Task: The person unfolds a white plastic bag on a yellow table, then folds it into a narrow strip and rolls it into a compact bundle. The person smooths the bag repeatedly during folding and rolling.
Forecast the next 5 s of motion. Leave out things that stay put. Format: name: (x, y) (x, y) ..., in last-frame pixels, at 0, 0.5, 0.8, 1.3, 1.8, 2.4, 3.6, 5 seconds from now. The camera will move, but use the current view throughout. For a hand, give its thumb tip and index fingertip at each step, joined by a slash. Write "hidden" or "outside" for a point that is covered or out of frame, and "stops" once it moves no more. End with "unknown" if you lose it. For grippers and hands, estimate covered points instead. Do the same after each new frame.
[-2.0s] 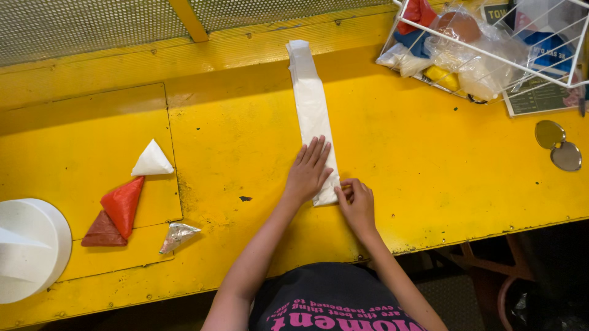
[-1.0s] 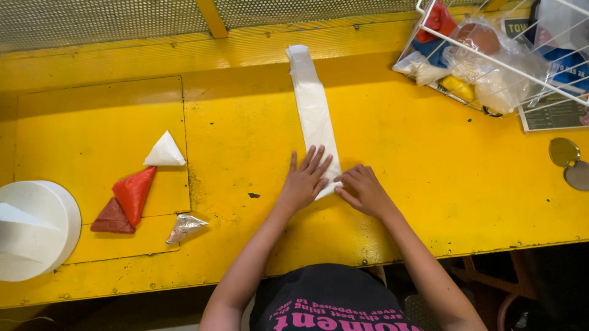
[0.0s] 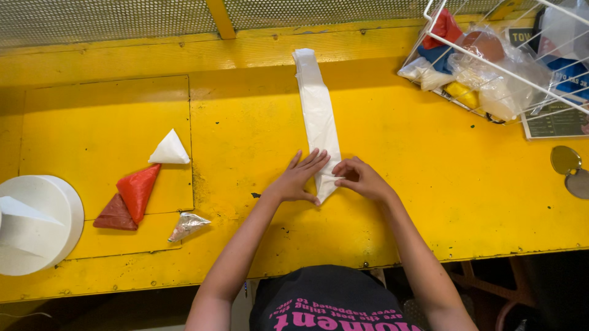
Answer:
white plastic bag: (319, 124) (319, 123) (320, 126) (320, 127) (320, 118) (317, 118) (311, 134) (315, 129)
left hand: (321, 209)/(331, 155) (329, 207)/(329, 155) (325, 193)/(333, 163) (317, 217)/(318, 182) (321, 176)/(321, 172) (315, 178)/(314, 154) (326, 174)/(322, 156) (308, 165)/(312, 140)
right hand: (331, 182)/(331, 172) (326, 174)/(331, 171) (321, 178)/(327, 174) (339, 192)/(332, 177) (333, 172)/(335, 169) (332, 172)/(329, 167) (338, 192)/(326, 173) (338, 159)/(327, 148)

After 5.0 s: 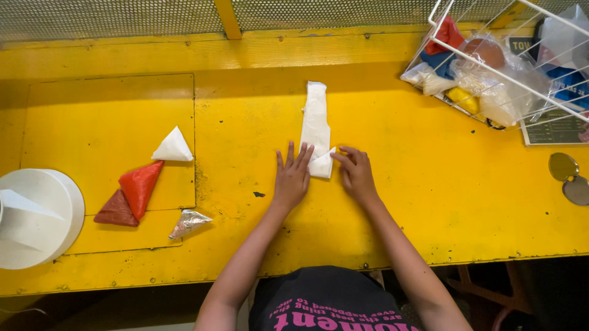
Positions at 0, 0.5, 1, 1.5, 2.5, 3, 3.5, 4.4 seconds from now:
white plastic bag: (317, 131) (318, 130) (312, 126) (322, 153) (319, 166) (331, 179) (335, 177) (357, 194)
left hand: (309, 166)/(313, 142) (307, 165)/(307, 145) (299, 160)/(296, 153) (317, 190)/(311, 180) (317, 164)/(286, 153) (332, 188)/(332, 182) (330, 190)/(336, 184) (341, 222)/(331, 189)
right hand: (339, 161)/(328, 149) (328, 153)/(329, 148) (318, 148)/(327, 147) (333, 186)/(333, 174) (328, 184)/(347, 161) (345, 202)/(348, 185) (353, 192)/(351, 190) (354, 199)/(349, 196)

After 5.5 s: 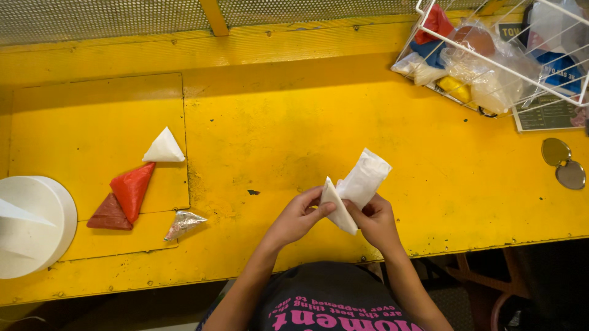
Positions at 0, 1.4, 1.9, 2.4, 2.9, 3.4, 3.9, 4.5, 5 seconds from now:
white plastic bag: (352, 193) (328, 207) (341, 214) (345, 206) (361, 222) (345, 215) (342, 215) (343, 215) (340, 206)
left hand: (334, 205)/(338, 193) (337, 220)/(337, 192) (340, 219)/(343, 191) (341, 225)/(342, 195) (343, 224)/(353, 195) (332, 203)/(346, 220) (324, 197)/(349, 200) (330, 199)/(351, 199) (329, 198)/(350, 202)
right hand: (346, 202)/(344, 196) (340, 219)/(340, 182) (351, 204)/(352, 193) (350, 214)/(359, 184) (359, 229)/(359, 218) (351, 213)/(372, 194) (355, 218)/(358, 212) (356, 216)/(358, 208) (342, 203)/(360, 202)

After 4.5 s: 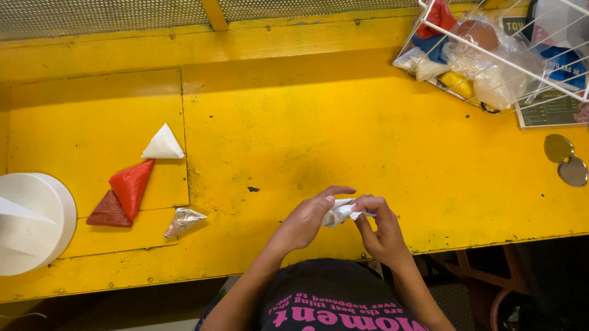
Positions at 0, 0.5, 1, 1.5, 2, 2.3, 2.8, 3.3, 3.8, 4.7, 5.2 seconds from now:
white plastic bag: (343, 211) (341, 203) (342, 200) (340, 197) (333, 204) (335, 209) (343, 211) (351, 216) (343, 208) (337, 211) (334, 214)
left hand: (330, 196)/(352, 196) (329, 195)/(350, 198) (328, 191)/(349, 186) (327, 186)/(343, 170) (326, 187)/(344, 173) (326, 190)/(345, 178) (332, 201)/(349, 179) (339, 199)/(362, 196) (330, 195)/(351, 175) (326, 200)/(338, 169) (324, 198)/(336, 168)
right hand: (357, 213)/(359, 205) (342, 200)/(360, 199) (353, 201)/(365, 187) (340, 215)/(337, 202) (337, 218)/(339, 209) (338, 229)/(339, 215) (351, 219)/(355, 189) (369, 202)/(372, 196) (352, 207)/(360, 200) (344, 228)/(339, 216) (341, 232)/(337, 222)

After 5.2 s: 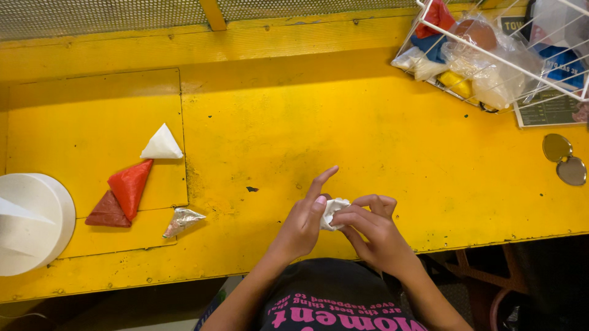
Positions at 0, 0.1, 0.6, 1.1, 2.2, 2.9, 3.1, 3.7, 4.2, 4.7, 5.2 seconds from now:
white plastic bag: (333, 213) (335, 215) (334, 210) (332, 219) (344, 228) (336, 236) (335, 247) (331, 231) (334, 229) (342, 207) (346, 212)
left hand: (323, 198)/(335, 168) (322, 201)/(333, 170) (336, 217)/(340, 196) (344, 233)/(347, 196) (350, 244)/(353, 217) (349, 249)/(354, 224) (346, 259)/(353, 234) (344, 238)/(349, 217) (345, 237)/(355, 215) (347, 216)/(346, 204) (346, 222)/(343, 191)
right hand: (339, 232)/(336, 221) (338, 237)/(334, 220) (345, 223)/(348, 213) (348, 228)/(357, 216) (356, 246)/(344, 236) (350, 255)/(339, 243) (346, 276)/(329, 257) (349, 251)/(337, 238) (345, 247)/(338, 236) (356, 215)/(354, 216) (361, 212)/(359, 208)

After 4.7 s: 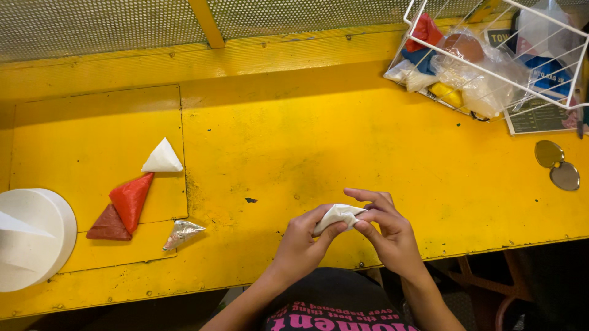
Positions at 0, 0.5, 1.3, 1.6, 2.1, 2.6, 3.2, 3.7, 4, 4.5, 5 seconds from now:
white plastic bag: (340, 216) (344, 221) (342, 239) (346, 245) (359, 250) (357, 252) (336, 237) (346, 251) (346, 255) (338, 202) (333, 209)
left hand: (345, 225)/(343, 213) (344, 231)/(340, 200) (355, 235)/(344, 223) (355, 234)/(346, 230) (357, 246)/(350, 239) (348, 236)/(361, 237) (335, 216)/(357, 216) (346, 247)/(359, 245) (328, 257)/(351, 246) (334, 218)/(334, 207) (348, 231)/(335, 208)
right hand: (354, 224)/(352, 225) (359, 220)/(357, 217) (360, 226)/(364, 225) (360, 226)/(366, 228) (363, 225)/(358, 215) (370, 228)/(371, 225) (369, 232)/(360, 213) (359, 226)/(355, 227) (356, 223)/(350, 226) (350, 219)/(354, 192) (345, 231)/(333, 201)

